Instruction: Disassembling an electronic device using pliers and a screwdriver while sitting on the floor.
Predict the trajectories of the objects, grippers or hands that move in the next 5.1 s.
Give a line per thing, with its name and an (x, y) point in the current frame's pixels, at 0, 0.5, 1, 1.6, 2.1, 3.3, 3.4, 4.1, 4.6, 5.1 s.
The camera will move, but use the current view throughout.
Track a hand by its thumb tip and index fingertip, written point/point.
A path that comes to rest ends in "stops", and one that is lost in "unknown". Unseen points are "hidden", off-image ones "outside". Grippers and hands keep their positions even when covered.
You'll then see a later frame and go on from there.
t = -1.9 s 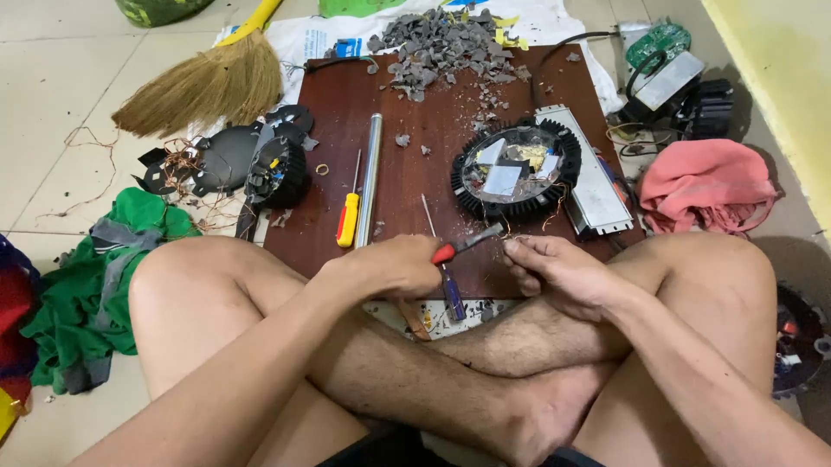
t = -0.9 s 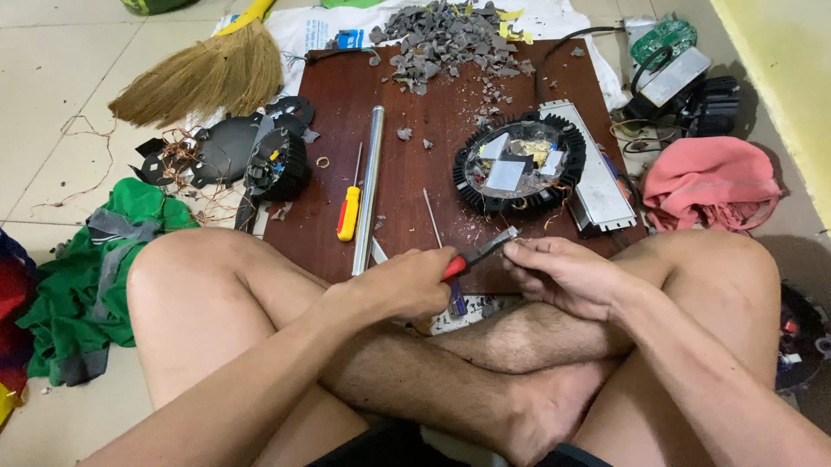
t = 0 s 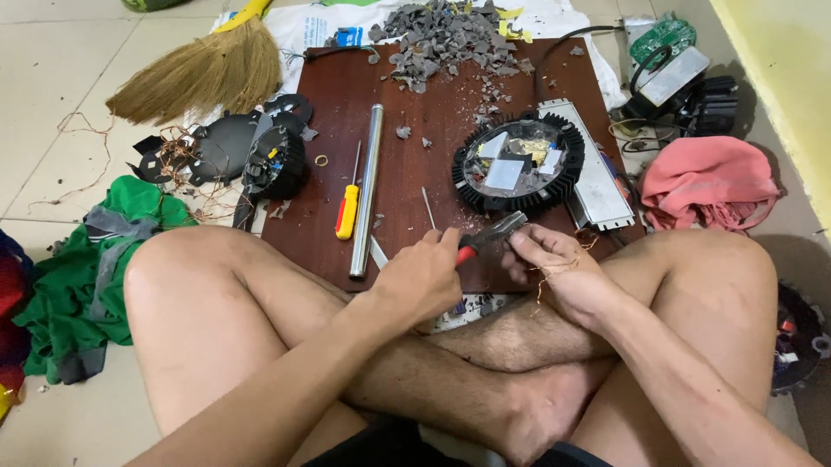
red and black handled pliers: (470, 248) (465, 252) (468, 257) (485, 236) (491, 206) (473, 231) (472, 236) (469, 243) (476, 250) (490, 281)
small yellow coil core with copper wire: (525, 227) (521, 230) (521, 230) hidden hidden hidden (516, 212) (526, 226) (537, 230) (541, 232)
left hand: (447, 270)/(448, 255) (436, 280)/(447, 255) (449, 282)/(450, 264) (500, 272)/(497, 264) (508, 238)/(497, 228) (471, 252)/(460, 245) (467, 257)/(458, 243) (452, 268)/(450, 243) (456, 272)/(457, 252) (509, 293)/(501, 298)
right hand: (513, 235)/(507, 247) (507, 244)/(505, 256) (502, 245)/(503, 260) (519, 231)/(500, 234) (465, 292)/(465, 257) (499, 238)/(499, 222) (524, 207)/(509, 217) (540, 227)/(529, 245) (541, 219)/(546, 246) (546, 212)/(554, 244)

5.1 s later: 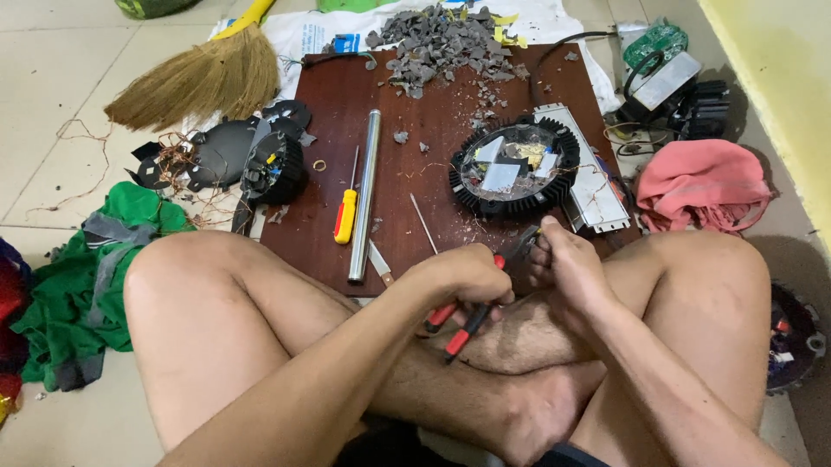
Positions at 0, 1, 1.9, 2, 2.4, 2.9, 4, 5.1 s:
red and black handled pliers: (488, 283) (455, 240) (471, 256) (476, 262) (475, 262) (467, 251) (494, 250) (499, 254)
left hand: (507, 295)/(499, 299) (455, 253)/(453, 233) (454, 269)/(454, 268) (459, 278)/(456, 278) (467, 282)/(457, 279) (478, 272)/(460, 278) (484, 278)/(479, 255) (499, 270)/(485, 257)
right hand: (543, 213)/(550, 246) (548, 226)/(558, 244) (529, 229)/(524, 254) (531, 234)/(526, 257) (527, 226)/(515, 251) (535, 226)/(537, 239) (551, 213)/(540, 251) (547, 210)/(540, 251)

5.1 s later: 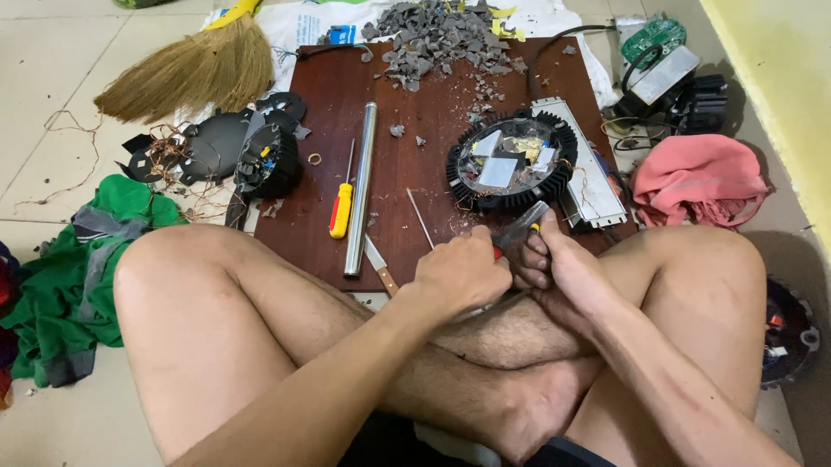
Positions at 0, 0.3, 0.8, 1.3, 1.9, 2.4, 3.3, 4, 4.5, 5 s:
red and black handled pliers: (496, 249) (495, 247) (497, 249) (488, 232) (492, 234) (488, 239) (492, 249) (509, 222) (518, 230) (492, 235)
left hand: (496, 264)/(482, 252) (492, 271)/(482, 249) (500, 270)/(485, 252) (478, 258)/(479, 229) (488, 260)/(486, 228) (483, 266)/(480, 238) (490, 276)/(479, 251) (513, 247)/(493, 234) (515, 250)/(505, 244) (488, 261)/(482, 242)
right hand: (545, 204)/(537, 246) (547, 205)/(540, 246) (550, 204)/(541, 246) (551, 203)/(539, 244) (549, 213)/(544, 245) (547, 228)/(544, 246) (547, 231)/(543, 248) (455, 326)/(453, 279) (470, 314)/(470, 302) (532, 237)/(520, 226)

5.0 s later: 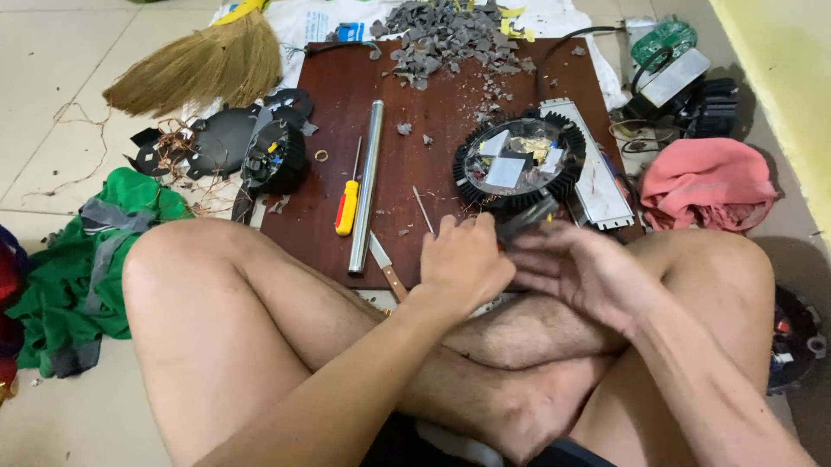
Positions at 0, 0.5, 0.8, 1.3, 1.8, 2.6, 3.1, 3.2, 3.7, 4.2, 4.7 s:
red and black handled pliers: (500, 235) (472, 233) (411, 251) stops
small yellow coil core with copper wire: hidden (545, 227) (531, 238) (517, 246) (517, 247) (526, 250) (511, 244) (514, 243) (510, 240) (497, 247) (506, 247)
left hand: (495, 261)/(489, 242) (479, 261)/(464, 244) (516, 232)/(499, 227) (505, 246)/(513, 241) (511, 249)/(510, 241) (513, 252)/(522, 246) (505, 238)/(507, 236) (504, 238)/(507, 237) (503, 231)/(501, 236) (488, 243)/(491, 254) (491, 243)/(498, 256)
right hand: (540, 238)/(527, 227) (555, 219)/(551, 226) (537, 224)/(529, 237) (516, 239)/(508, 249) (513, 240)/(504, 247) (533, 230)/(521, 245) (515, 241)/(509, 254) (514, 245)/(512, 260) (507, 246)/(496, 258) (503, 255)/(502, 268) (508, 254)/(507, 261)

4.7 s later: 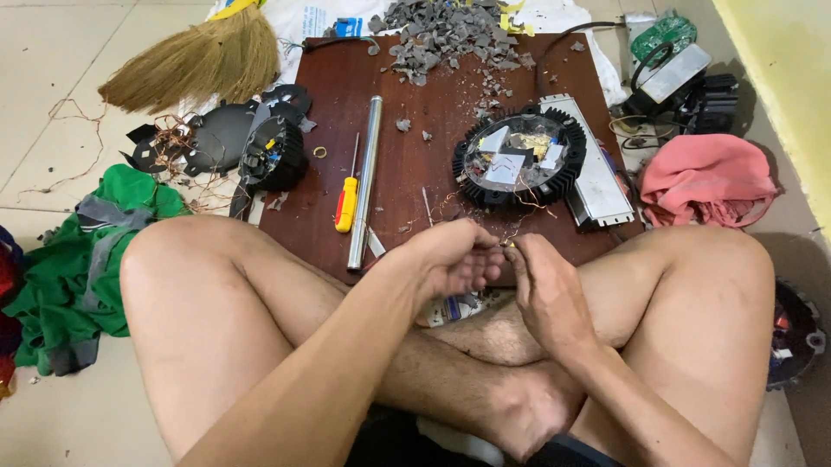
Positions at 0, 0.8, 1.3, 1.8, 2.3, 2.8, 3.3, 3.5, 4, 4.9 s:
small yellow coil core with copper wire: (508, 244) (509, 236) (510, 235) (519, 232) (531, 233) (546, 232) (548, 221) (547, 227) (542, 235) (518, 253)
left hand: (493, 240)/(500, 253) (498, 236)/(500, 243) (499, 240)/(500, 239) (495, 248)/(497, 257) (474, 207)/(488, 190) (529, 232)/(534, 227) (535, 235)/(530, 234) (539, 234)/(534, 247) (514, 229)/(510, 242) (491, 240)/(490, 257)
right hand: (510, 251)/(508, 258) (518, 241)/(512, 248) (513, 243)/(509, 253) (524, 235)/(518, 244) (537, 231)/(521, 243) (556, 221)/(545, 241) (555, 211)/(547, 235) (549, 214)/(544, 239) (540, 230)/(545, 252) (518, 243)/(516, 264)

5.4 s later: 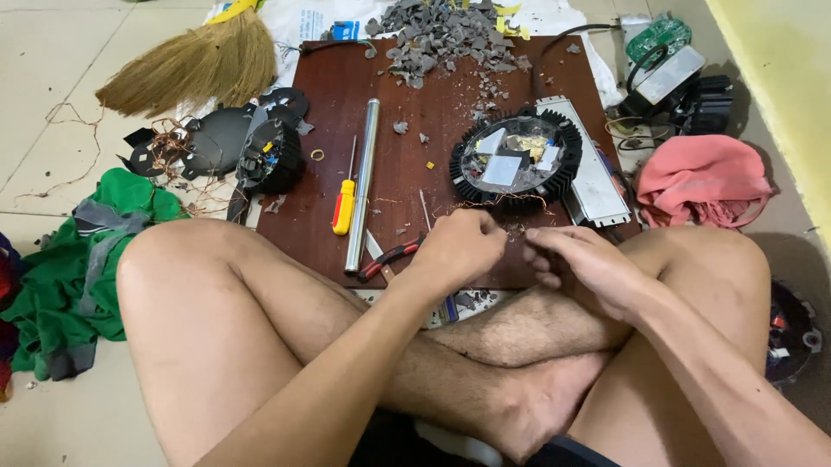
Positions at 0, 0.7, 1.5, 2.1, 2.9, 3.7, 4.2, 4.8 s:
small yellow coil core with copper wire: (522, 235) (531, 233) (550, 225) (552, 221) (524, 239) (503, 254) (524, 241) (516, 238)
left hand: (502, 235)/(504, 241) (523, 235)/(523, 245) (545, 257)/(552, 267) (478, 219)/(483, 229) (517, 240)/(527, 219) (495, 246)/(499, 262) (525, 240)/(516, 234) (510, 244)/(513, 228)
right hand: (527, 236)/(521, 253) (531, 230)/(531, 246) (549, 220)/(550, 239) (564, 217)/(547, 230) (528, 236)/(521, 253) (506, 256)/(502, 269) (519, 232)/(511, 249) (517, 238)/(518, 254)

